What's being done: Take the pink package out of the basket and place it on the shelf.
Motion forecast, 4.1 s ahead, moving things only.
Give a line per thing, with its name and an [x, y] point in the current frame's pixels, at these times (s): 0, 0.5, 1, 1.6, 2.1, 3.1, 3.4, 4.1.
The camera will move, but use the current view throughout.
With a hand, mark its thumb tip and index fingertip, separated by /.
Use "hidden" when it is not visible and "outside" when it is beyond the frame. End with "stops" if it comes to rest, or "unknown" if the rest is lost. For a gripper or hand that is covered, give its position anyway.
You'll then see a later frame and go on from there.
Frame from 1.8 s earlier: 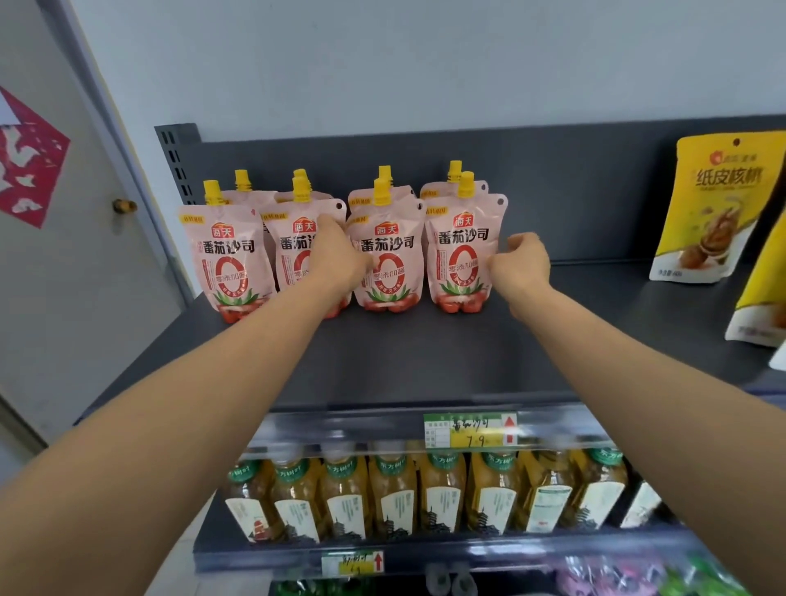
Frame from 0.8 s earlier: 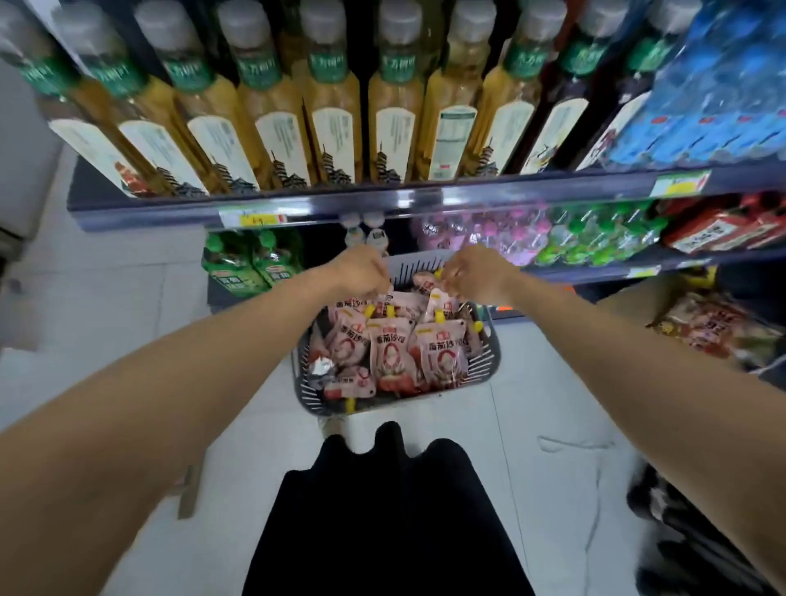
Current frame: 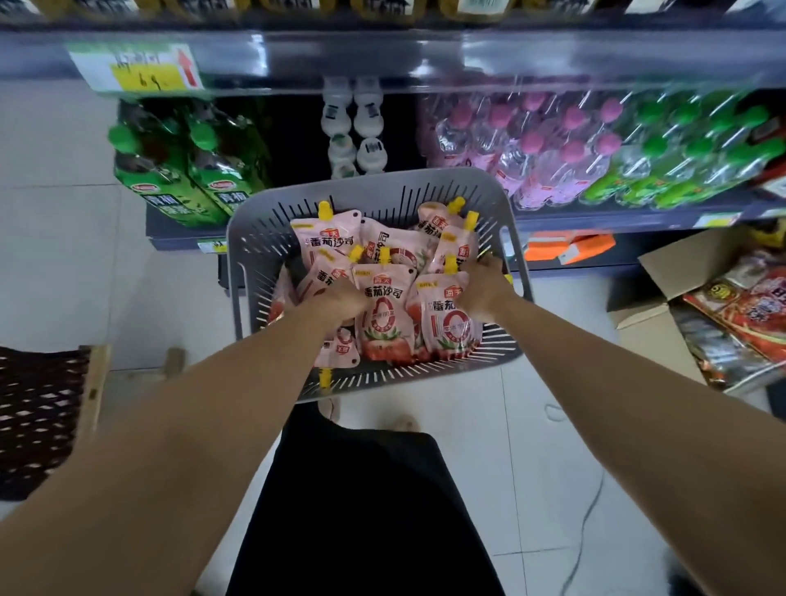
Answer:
pink ketchup pouch with yellow cap: [384, 312] [388, 315] [377, 259] hidden hidden hidden hidden hidden
pink ketchup pouch with yellow cap: [447, 313] [446, 319] [465, 273] hidden hidden hidden hidden hidden
left hand: [369, 304]/[360, 303] [386, 307]/[364, 298] [362, 241]/[354, 238] unknown
right hand: [469, 297]/[471, 255] [467, 290]/[458, 283] [491, 244]/[476, 241] unknown

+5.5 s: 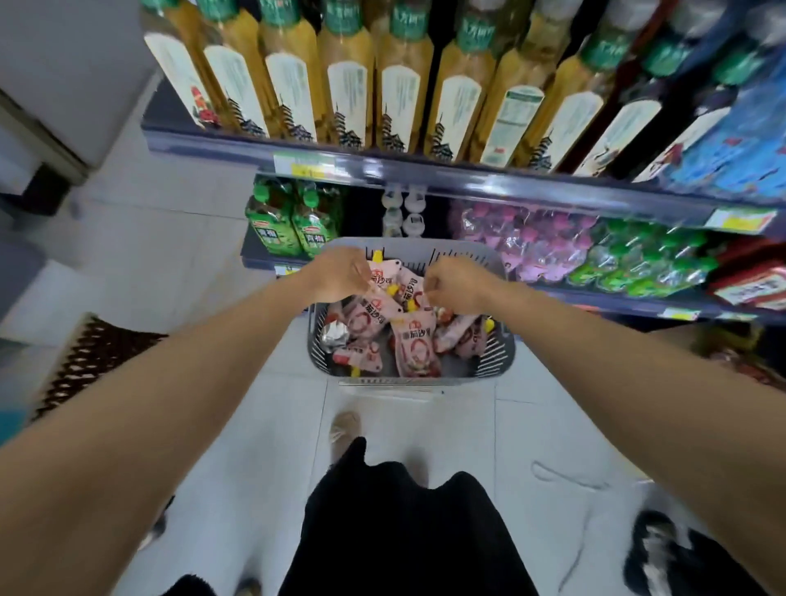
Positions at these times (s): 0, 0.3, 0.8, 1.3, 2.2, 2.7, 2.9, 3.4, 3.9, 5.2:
pink ketchup pouch with yellow cap: [370, 312] [370, 312] [371, 308] [374, 317] [393, 270] [403, 193] [401, 67] hidden hidden outside
pink ketchup pouch with yellow cap: [411, 290] [411, 290] [416, 289] [412, 289] [450, 255] [523, 168] [587, 4] hidden hidden outside
left hand: [366, 288]/[368, 284] [355, 299]/[355, 297] [363, 301]/[360, 294] [374, 297]/[372, 297] [376, 253]/[383, 251] [377, 159]/[400, 135] [360, 6]/outside unknown
right hand: [433, 293]/[440, 296] [432, 304]/[439, 315] [439, 301]/[445, 284] [426, 288]/[431, 277] [466, 246]/[461, 251] [535, 144]/[547, 163] outside unknown

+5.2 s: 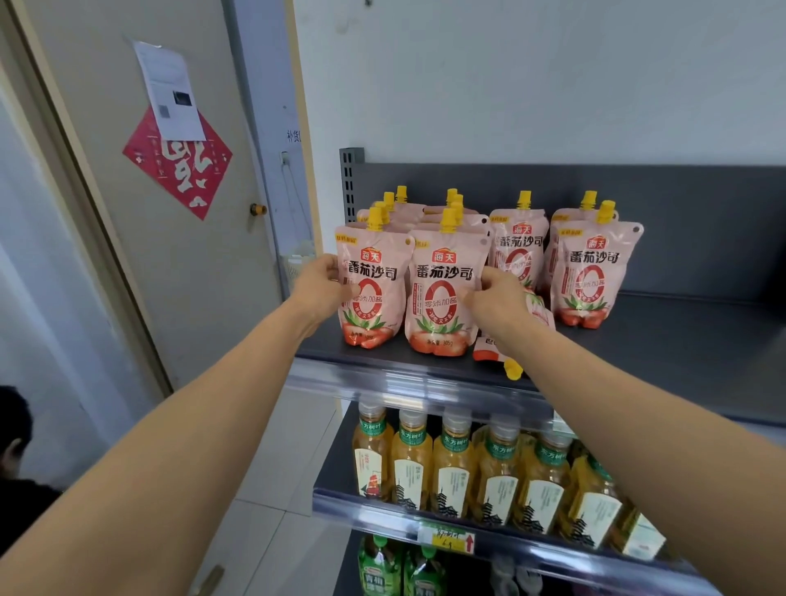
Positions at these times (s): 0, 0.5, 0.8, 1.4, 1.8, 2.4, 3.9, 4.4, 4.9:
pink ketchup pouch with yellow cap: [371, 285] [370, 287] [371, 288] [363, 269] stops
pink ketchup pouch with yellow cap: outside outside outside outside outside outside outside [588, 524] [598, 345]
left hand: [358, 293]/[354, 271] [356, 287]/[337, 267] [357, 292]/[336, 275] [467, 401]/[468, 382] outside outside outside [643, 548]/[648, 539] [660, 340]/[697, 339]
right hand: [462, 288]/[452, 275] [475, 295]/[469, 298] [476, 291]/[470, 298] [517, 399]/[507, 399] outside outside outside outside outside

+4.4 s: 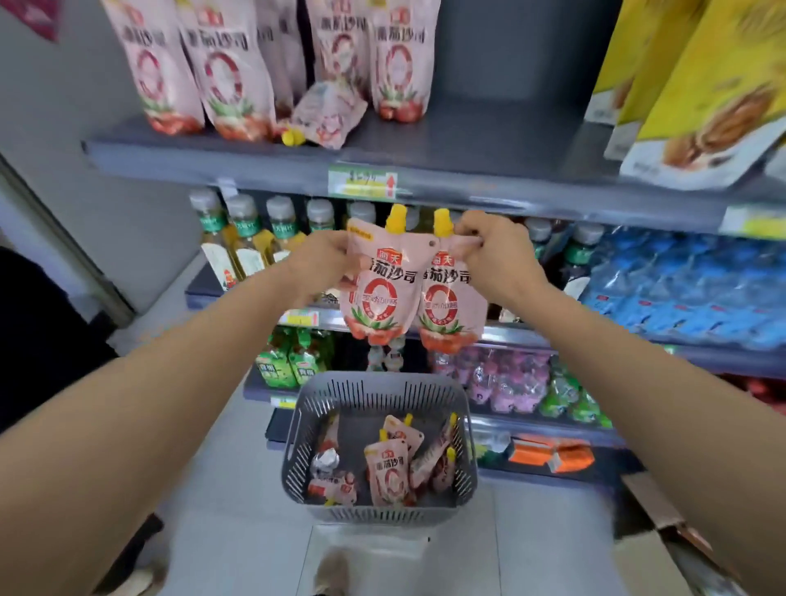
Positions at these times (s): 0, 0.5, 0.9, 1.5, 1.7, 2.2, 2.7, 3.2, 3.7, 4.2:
pink ketchup pouch with yellow cap: [325, 113] [325, 113] [325, 113] [325, 113] [325, 113] [325, 113] [322, 115] [311, 96] [323, 55] [333, 53]
pink ketchup pouch with yellow cap: [384, 284] [343, 81] [301, 22] [308, 43] [310, 54] [307, 51] [238, 30] [211, 59] [228, 47] [252, 65]
pink ketchup pouch with yellow cap: [451, 292] [449, 75] [397, 38] [393, 54] [397, 57] stops
left hand: [368, 262]/[376, 258] [313, 43]/[324, 30] outside [288, 8]/outside [287, 16]/[294, 15] [280, 10]/[282, 20] outside [179, 25]/[187, 15] [197, 12]/outside [223, 31]/[231, 24]
right hand: [466, 239]/[453, 245] outside outside outside [428, 1]/[421, 3] outside [327, 121]/[321, 101] [312, 139]/[319, 134] [344, 6]/[338, 8] outside

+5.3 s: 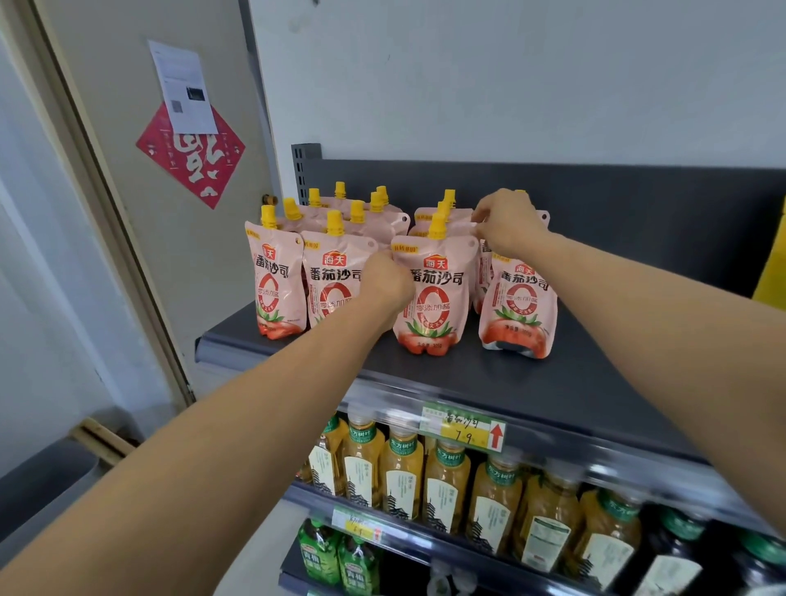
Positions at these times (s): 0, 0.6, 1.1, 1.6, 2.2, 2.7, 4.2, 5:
right hand: [481, 225]/[476, 214] [485, 226]/[484, 225] [478, 251]/[468, 250] [478, 246]/[475, 240] [471, 252]/[467, 247] [500, 239]/[498, 248] [543, 303]/[542, 297] [540, 304]/[542, 299]

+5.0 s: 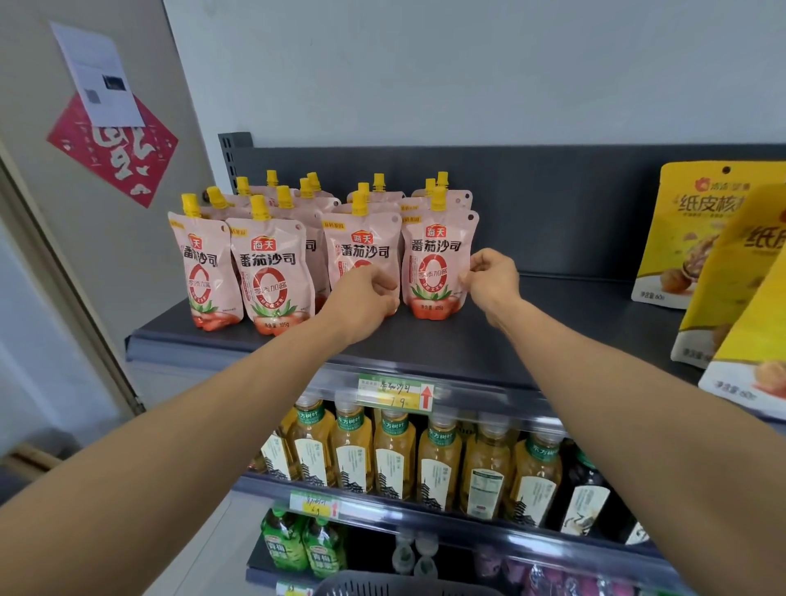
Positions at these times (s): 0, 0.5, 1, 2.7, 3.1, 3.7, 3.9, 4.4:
left hand: [393, 298]/[394, 285] [401, 294]/[401, 282] [429, 403]/[442, 392] outside unknown
right hand: [466, 276]/[465, 271] [468, 276]/[471, 263] [468, 402]/[483, 384] outside outside outside outside [494, 567]/[495, 570]

